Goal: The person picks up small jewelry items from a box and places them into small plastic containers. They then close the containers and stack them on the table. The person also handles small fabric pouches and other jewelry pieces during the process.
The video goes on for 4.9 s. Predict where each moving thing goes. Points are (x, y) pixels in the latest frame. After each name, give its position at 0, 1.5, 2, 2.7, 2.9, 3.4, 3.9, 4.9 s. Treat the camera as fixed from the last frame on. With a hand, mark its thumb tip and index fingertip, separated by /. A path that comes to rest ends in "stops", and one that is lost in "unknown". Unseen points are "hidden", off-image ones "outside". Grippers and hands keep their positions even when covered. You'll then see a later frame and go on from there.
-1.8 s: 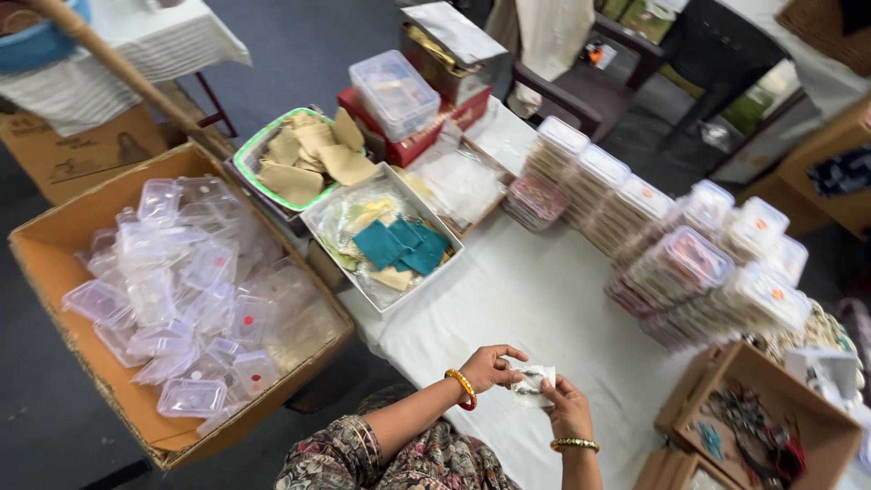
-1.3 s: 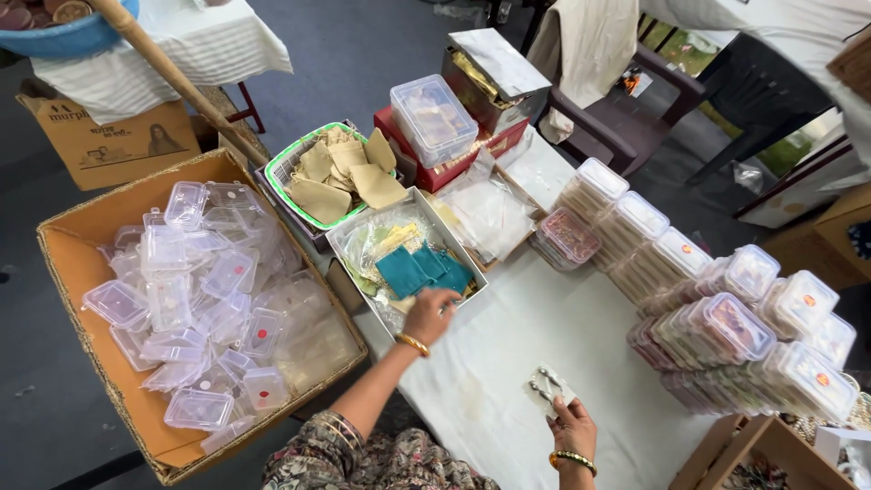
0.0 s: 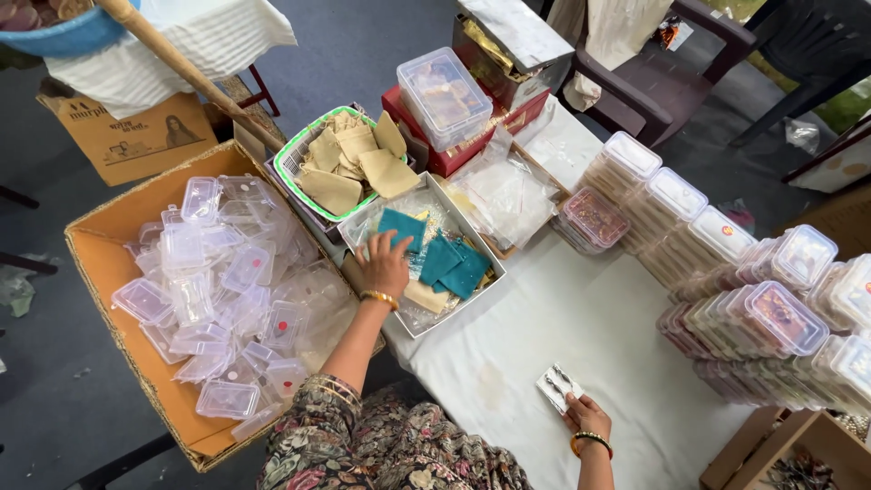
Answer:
white card with dark earrings: (558, 388) (556, 392) (556, 393) (555, 392) (555, 392) (554, 396) (551, 397) (573, 426)
left hand: (407, 261)/(410, 241) (385, 274)/(392, 257) (389, 246)/(381, 235) (381, 241)/(360, 231) (391, 234)/(379, 230) (446, 231)/(444, 234) (439, 238)/(443, 242) (554, 345)/(554, 332)
right hand: (570, 394)/(574, 394) (566, 397)/(570, 396) (567, 398)/(572, 398) (566, 396)/(571, 397) (566, 397)/(570, 396) (565, 400)/(568, 400) (562, 399)/(567, 400) (585, 438)/(591, 436)

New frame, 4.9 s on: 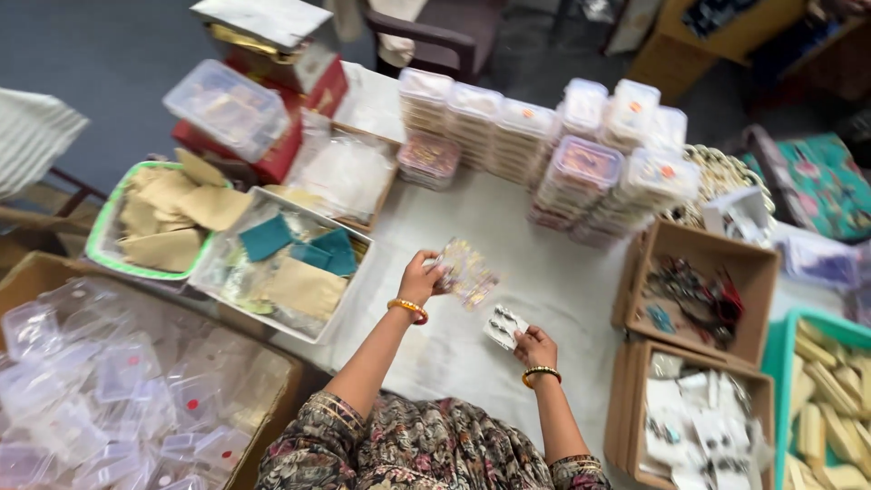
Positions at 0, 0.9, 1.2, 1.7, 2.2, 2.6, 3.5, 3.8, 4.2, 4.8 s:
white card with dark earrings: (505, 327) (501, 370) (491, 373) (480, 355) (480, 342) (475, 344) hidden hidden hidden hidden
sheer gold-patterned pouch: (464, 272) (441, 317) (440, 315) (442, 325) (442, 325) (439, 328) (468, 345) (465, 317) (462, 316) (468, 337)
left hand: (443, 268)/(440, 257) (449, 344)/(447, 338) (446, 336)/(444, 333) (459, 343)/(457, 342) (456, 348)/(465, 331) (463, 347)/(470, 322) (477, 333)/(477, 329) (461, 318)/(448, 300) (459, 334)/(445, 328) (483, 351)/(480, 349)
right hand: (517, 330)/(523, 327) (514, 370)/(518, 366) (504, 372)/(507, 367) (489, 352)/(489, 346) (490, 341)/(491, 333) (479, 341)/(483, 335) (471, 345)/(476, 340) (482, 334)/(486, 334) stops

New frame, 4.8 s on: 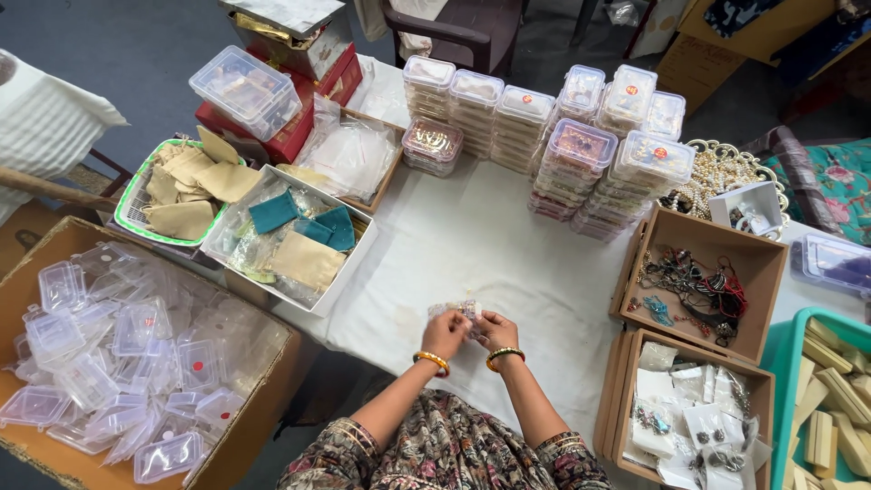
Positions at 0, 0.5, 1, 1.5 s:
sheer gold-patterned pouch: (459, 313) (478, 314) (484, 305) (478, 294)
left hand: (472, 326)/(469, 325) (475, 295)/(475, 299) (485, 291)/(482, 298) (461, 276)/(462, 285)
right hand: (478, 314)/(479, 313) (482, 311)/(484, 308) (490, 306)/(487, 305) (495, 299)/(495, 293)

